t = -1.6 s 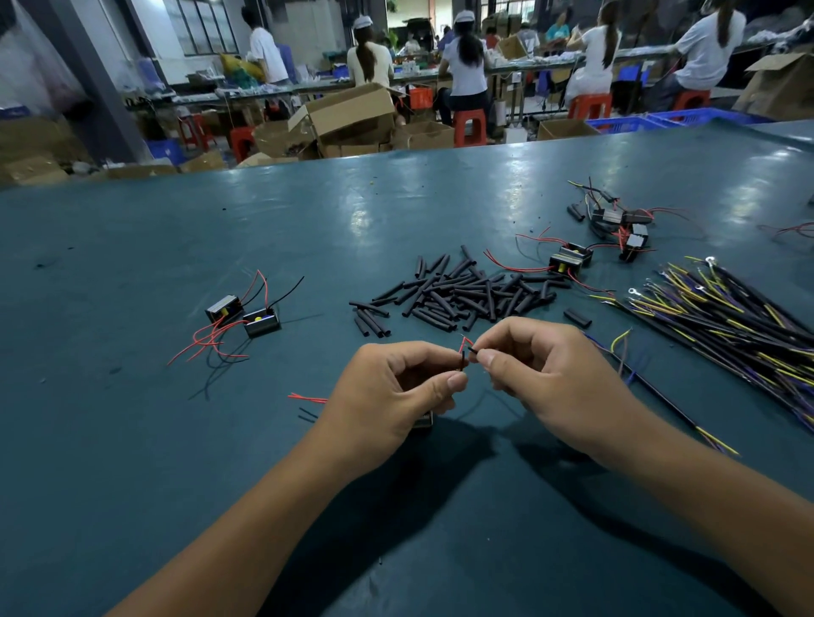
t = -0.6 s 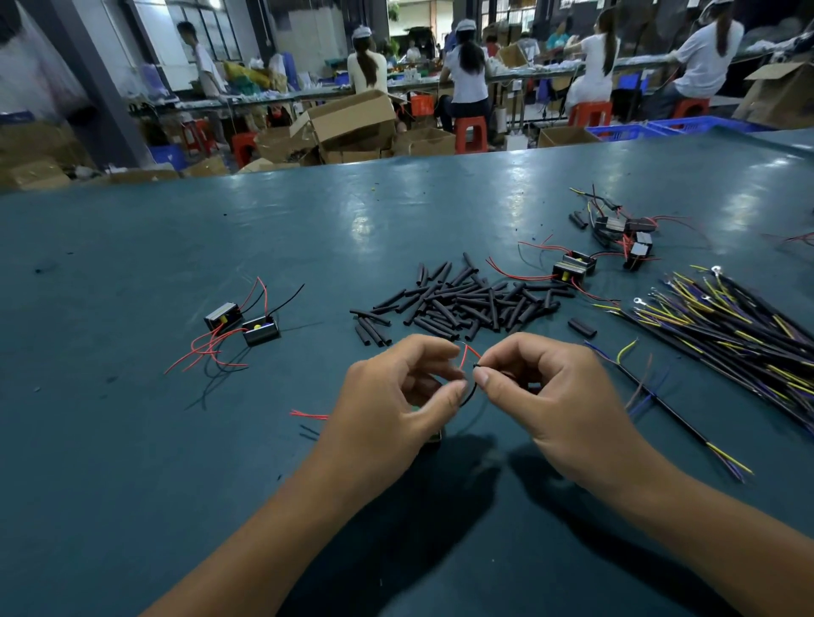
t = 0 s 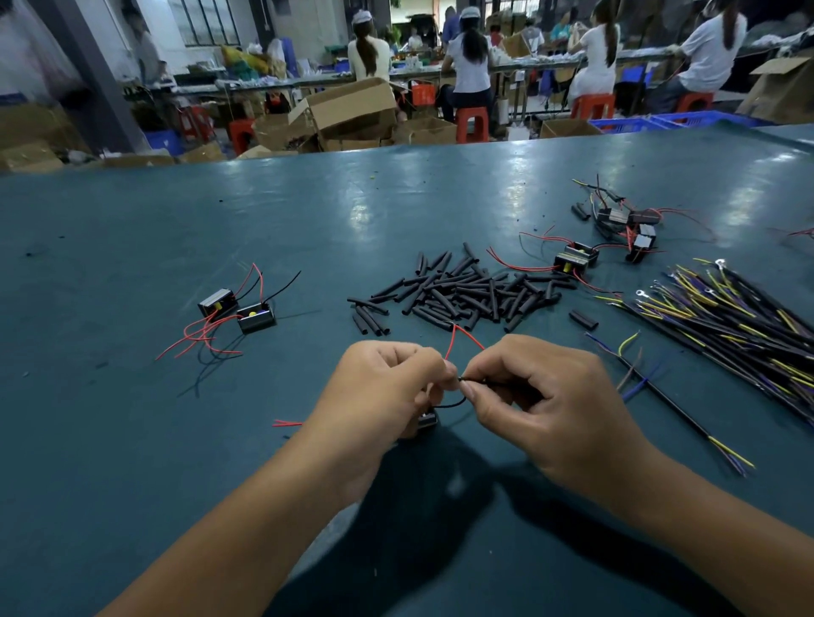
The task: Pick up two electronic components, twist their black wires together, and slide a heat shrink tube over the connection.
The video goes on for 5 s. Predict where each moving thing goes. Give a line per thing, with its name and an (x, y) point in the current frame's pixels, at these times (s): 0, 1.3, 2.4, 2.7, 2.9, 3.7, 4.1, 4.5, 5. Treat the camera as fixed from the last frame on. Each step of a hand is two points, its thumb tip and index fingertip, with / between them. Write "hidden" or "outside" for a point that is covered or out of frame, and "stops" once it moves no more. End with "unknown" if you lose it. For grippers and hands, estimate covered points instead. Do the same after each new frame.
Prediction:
black component with red and black wires: (422, 419) (417, 417) (423, 422) (426, 423) (425, 422) (428, 430) (420, 423) (430, 428) (434, 433)
left hand: (455, 368)/(448, 398) (442, 372)/(439, 379) (460, 380)/(452, 398) (465, 372)/(458, 361) (460, 363)/(451, 360) (461, 367)/(451, 367) (458, 381)/(453, 396) (462, 369)/(452, 362) (456, 357)/(447, 366)
right hand: (466, 386)/(469, 392) (472, 383)/(478, 389) (473, 389)/(477, 393) (478, 382)/(484, 386) (478, 382)/(484, 388) (478, 386)/(487, 390) stops

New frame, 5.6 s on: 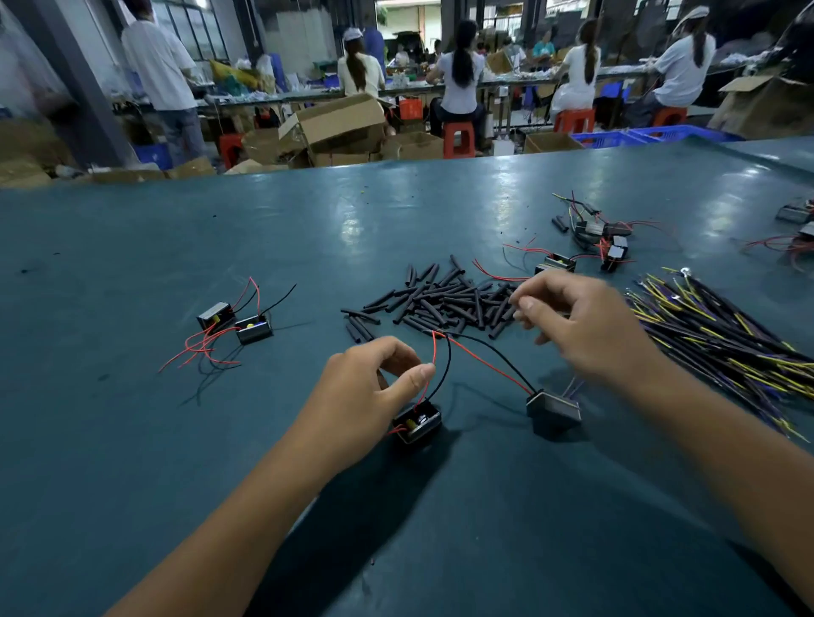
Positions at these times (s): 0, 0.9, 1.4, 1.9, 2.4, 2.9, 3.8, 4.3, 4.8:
black component with red and black wires: (417, 422) (411, 414) (414, 418) (432, 425) hidden hidden (429, 432) (431, 433) (441, 439)
black component with red, black, blue and brown wires: (553, 410) (553, 410) (553, 410) (520, 429) (533, 436) stops
black heat shrink tube: hidden (483, 279) (494, 354) (491, 349) (507, 318) (492, 335) (491, 340) (491, 344) (489, 351)
left hand: (429, 365)/(421, 374) (424, 380)/(424, 375) (409, 375)/(421, 366) (465, 367)/(464, 367) (475, 388)/(481, 378) (477, 389)/(483, 379) (445, 415)/(435, 383) (457, 398)/(452, 400) (478, 398)/(472, 399)
right hand: (522, 301)/(511, 304) (489, 288)/(499, 310) (490, 364)/(491, 377) (488, 356)/(484, 370) (501, 330)/(498, 330) (487, 349)/(485, 350) (473, 362)/(488, 368) (474, 365)/(485, 370) (478, 370)/(485, 375)

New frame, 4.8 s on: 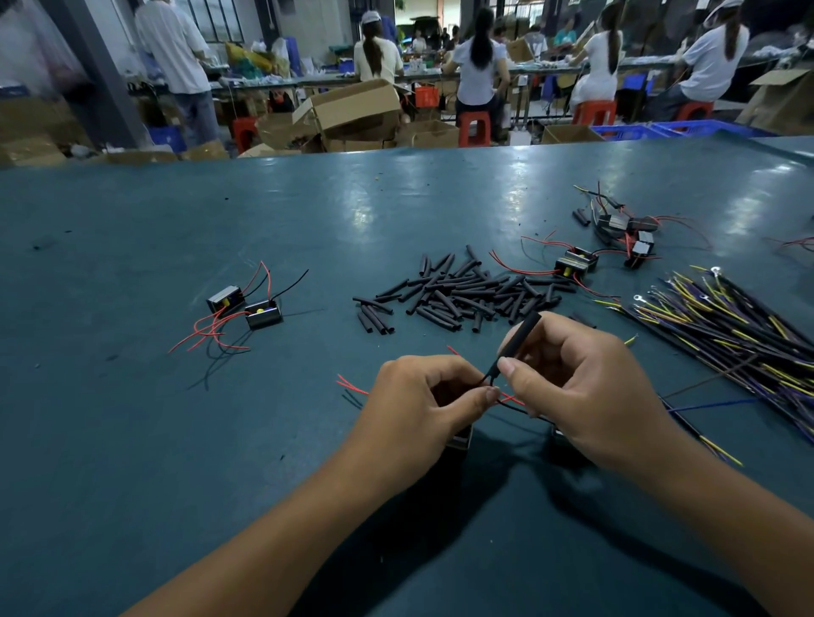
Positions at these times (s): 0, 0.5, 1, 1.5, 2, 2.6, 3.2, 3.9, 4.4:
black component with red and black wires: (458, 436) (449, 432) (456, 428) (466, 427) (465, 422) (468, 436) (469, 433) (472, 439) (475, 424)
black component with red, black, blue and brown wires: (560, 436) hidden hidden hidden hidden (551, 436) (545, 435) (541, 433) (538, 431)
black heat shrink tube: (514, 345) (502, 376) (493, 372) (469, 350) (474, 352) (479, 385) (474, 394) (468, 396) (469, 371)
left hand: (499, 394)/(491, 396) (450, 401)/(453, 389) (466, 408)/(467, 411) (478, 390)/(472, 393) (493, 386)/(470, 389) (496, 419)/(476, 417) (489, 393)/(487, 388) (475, 377)/(472, 387) (459, 354)/(467, 374)
right hand: (502, 365)/(509, 371) (488, 396)/(504, 399) (495, 412)/(505, 402) (500, 399)/(513, 402) (486, 398)/(497, 401) (524, 408)/(517, 405) (495, 385)/(502, 379) (462, 398)/(464, 406) (486, 351)/(474, 354)

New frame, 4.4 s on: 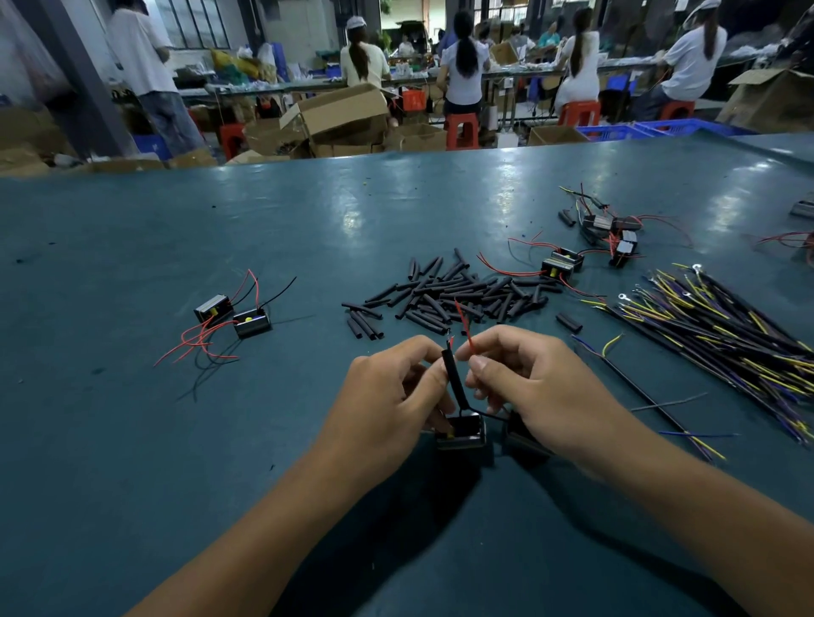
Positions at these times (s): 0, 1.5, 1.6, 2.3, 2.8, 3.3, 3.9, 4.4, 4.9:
black component with red and black wires: (460, 431) (495, 453) (496, 454) (495, 452) (496, 450) (498, 452) (499, 455) (500, 455) (505, 446)
black heat shrink tube: (454, 379) (490, 407) (490, 409) (504, 406) (497, 401) (496, 403) (484, 408) stops
left hand: (443, 363)/(452, 382) (464, 363)/(469, 367) (478, 370)/(478, 371) (462, 365)/(466, 368) (473, 365)/(464, 364) (479, 368)/(461, 367) (460, 354)/(461, 373) (456, 356)/(449, 384) (448, 381)/(451, 366)
right hand: (471, 358)/(459, 362) (479, 351)/(470, 354) (479, 353)/(469, 358) (484, 345)/(482, 355) (474, 350)/(470, 361) (474, 358)/(472, 365) (467, 367)/(468, 379) (462, 376)/(466, 384) (468, 376)/(471, 381)

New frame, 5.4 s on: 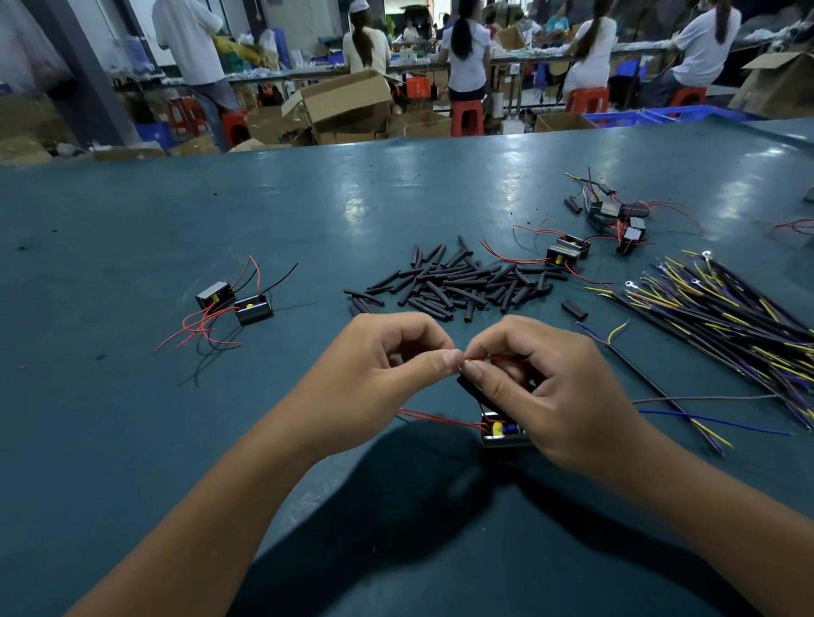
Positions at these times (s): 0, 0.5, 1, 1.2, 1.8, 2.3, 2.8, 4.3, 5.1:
black component with red and black wires: (505, 429) (508, 426) (507, 426) (510, 425) (511, 426) (510, 427) (516, 431) (516, 433) (522, 430)
black heat shrink tube: (478, 393) (489, 395) (482, 397) (493, 394) (496, 397) (480, 395) (498, 404) (480, 396) (496, 400)
left hand: (460, 355)/(452, 375) (456, 366)/(456, 354) (462, 359)/(454, 379) (453, 358)/(450, 343) (450, 340)/(450, 342) (455, 361)/(450, 379) (458, 365)/(457, 355) (462, 372)/(454, 387) (470, 361)/(464, 377)
right hand: (466, 361)/(468, 369) (470, 360)/(473, 368) (465, 364)/(468, 371) (471, 360)/(476, 370) (471, 362)/(473, 366) (470, 365)/(472, 372) (476, 363)/(478, 368) (472, 373)/(477, 379) (480, 365)/(486, 375)

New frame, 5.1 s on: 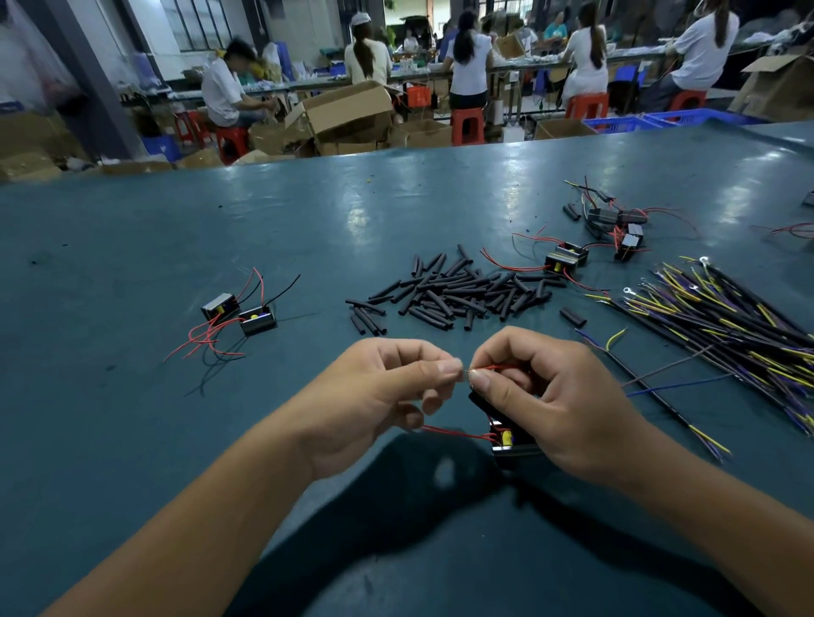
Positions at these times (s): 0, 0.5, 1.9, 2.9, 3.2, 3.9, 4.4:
black heat shrink tube: (488, 408) (494, 397) (501, 395) (507, 399) (511, 399) (500, 393) (495, 398)
black heat shrink tube: (365, 305) (374, 302) (431, 320) (458, 332) (459, 332) (491, 346) (501, 365)
left hand: (463, 371)/(458, 386) (371, 285)/(362, 293) (438, 312)/(426, 313) (473, 335)/(463, 332) (474, 335)/(468, 331) (507, 369)/(499, 366) (509, 387)/(499, 386)
right hand: (473, 375)/(479, 384) (473, 362)/(479, 375) (488, 351)/(487, 360) (487, 347)/(475, 379) (499, 359)/(479, 383) (527, 413)/(522, 408) (527, 418)/(528, 410)

